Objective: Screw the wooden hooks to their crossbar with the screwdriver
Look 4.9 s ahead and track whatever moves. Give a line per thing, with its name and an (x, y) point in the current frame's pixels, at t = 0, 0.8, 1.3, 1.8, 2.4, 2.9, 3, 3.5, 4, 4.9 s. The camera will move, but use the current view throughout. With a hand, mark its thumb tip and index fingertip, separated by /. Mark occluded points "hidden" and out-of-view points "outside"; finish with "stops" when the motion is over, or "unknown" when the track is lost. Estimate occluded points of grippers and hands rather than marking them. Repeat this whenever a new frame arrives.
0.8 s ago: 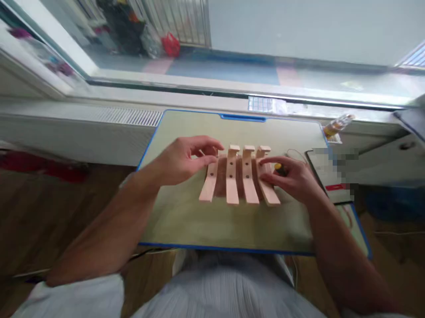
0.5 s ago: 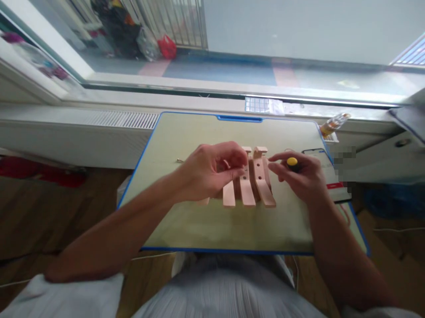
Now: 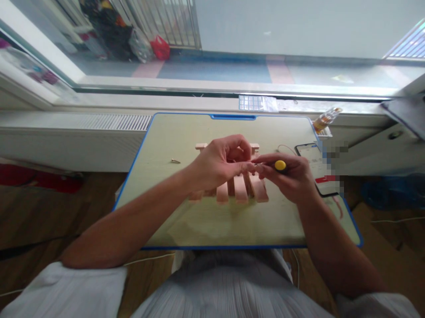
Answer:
yellow and black screwdriver: (280, 166) (267, 161) (262, 163) (262, 163) (272, 157) (274, 137) (273, 138) (270, 139) (267, 141) (262, 142)
small metal screw: (256, 164) (251, 161) (248, 163) (248, 162) (250, 161) (255, 156) (254, 156) (253, 157) (253, 156) hidden
left hand: (260, 170)/(250, 161) (241, 170)/(249, 168) (239, 169)/(248, 171) (238, 169)/(248, 170) (240, 168)/(249, 167) (250, 165)/(252, 162) (250, 165)/(250, 165) (249, 163)/(253, 161) stops
right hand: (256, 170)/(254, 163) (257, 160)/(255, 158) (253, 164)/(253, 160) (252, 164)/(252, 161) (261, 161)/(261, 155) (262, 134)/(273, 140) (263, 140)/(270, 140) (263, 145)/(264, 146) (263, 145)/(262, 145) (261, 145)/(259, 143)

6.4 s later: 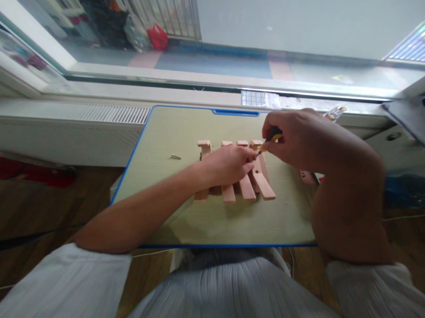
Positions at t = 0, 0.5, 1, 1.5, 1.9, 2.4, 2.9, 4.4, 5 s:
right hand: (268, 144)/(264, 144) (271, 145)/(269, 143) (271, 149)/(261, 142) (268, 146)/(261, 138) (271, 144)/(261, 141) (269, 148)/(256, 140) (266, 149)/(254, 141) (258, 142)/(255, 137) (261, 145)/(258, 145)

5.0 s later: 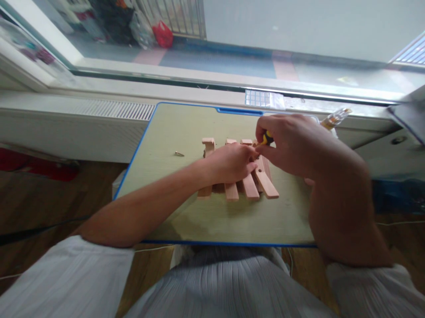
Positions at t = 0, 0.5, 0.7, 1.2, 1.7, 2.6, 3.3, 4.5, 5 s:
right hand: (265, 145)/(262, 144) (275, 147)/(269, 144) (269, 141)/(270, 139) (267, 143)/(264, 143) (273, 143)/(266, 142) (264, 140)/(262, 132) (259, 140)/(258, 133) (270, 146)/(265, 142) (258, 143)/(263, 136)

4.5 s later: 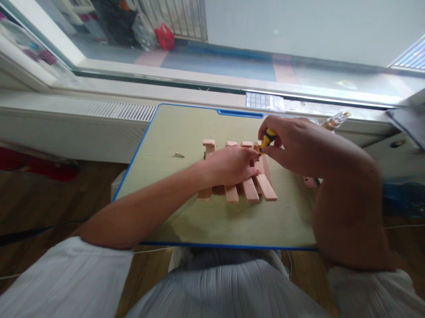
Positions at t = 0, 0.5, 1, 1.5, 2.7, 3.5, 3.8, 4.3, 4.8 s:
right hand: (271, 148)/(265, 144) (259, 145)/(264, 138) (268, 141)/(263, 135) (270, 148)/(258, 144) (261, 142)/(267, 139) (260, 143)/(264, 135) (273, 148)/(269, 143) (262, 142)/(274, 141) (276, 144)/(270, 134)

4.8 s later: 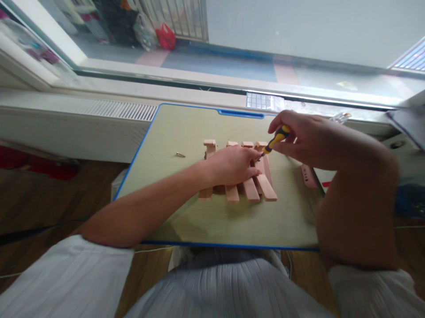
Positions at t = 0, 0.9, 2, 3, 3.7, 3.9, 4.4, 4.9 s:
right hand: (277, 144)/(271, 134) (271, 133)/(279, 136) (277, 134)/(282, 134) (279, 136)/(276, 129) (272, 133)/(282, 135) (274, 134)/(277, 130) (279, 137)/(281, 134) (276, 137)/(275, 128)

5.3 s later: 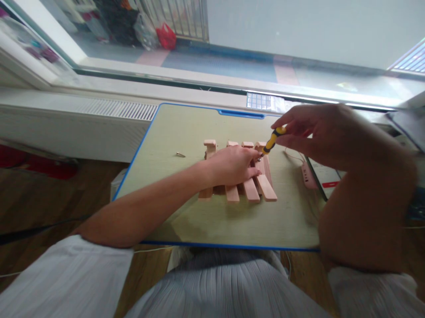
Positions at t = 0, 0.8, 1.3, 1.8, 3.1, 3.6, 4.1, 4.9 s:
right hand: (282, 139)/(275, 134) (284, 140)/(276, 132) (277, 136)/(288, 135) (286, 137)/(277, 133) (280, 135)/(279, 133) (276, 135)/(280, 131) (281, 137)/(277, 134) (288, 140)/(277, 132)

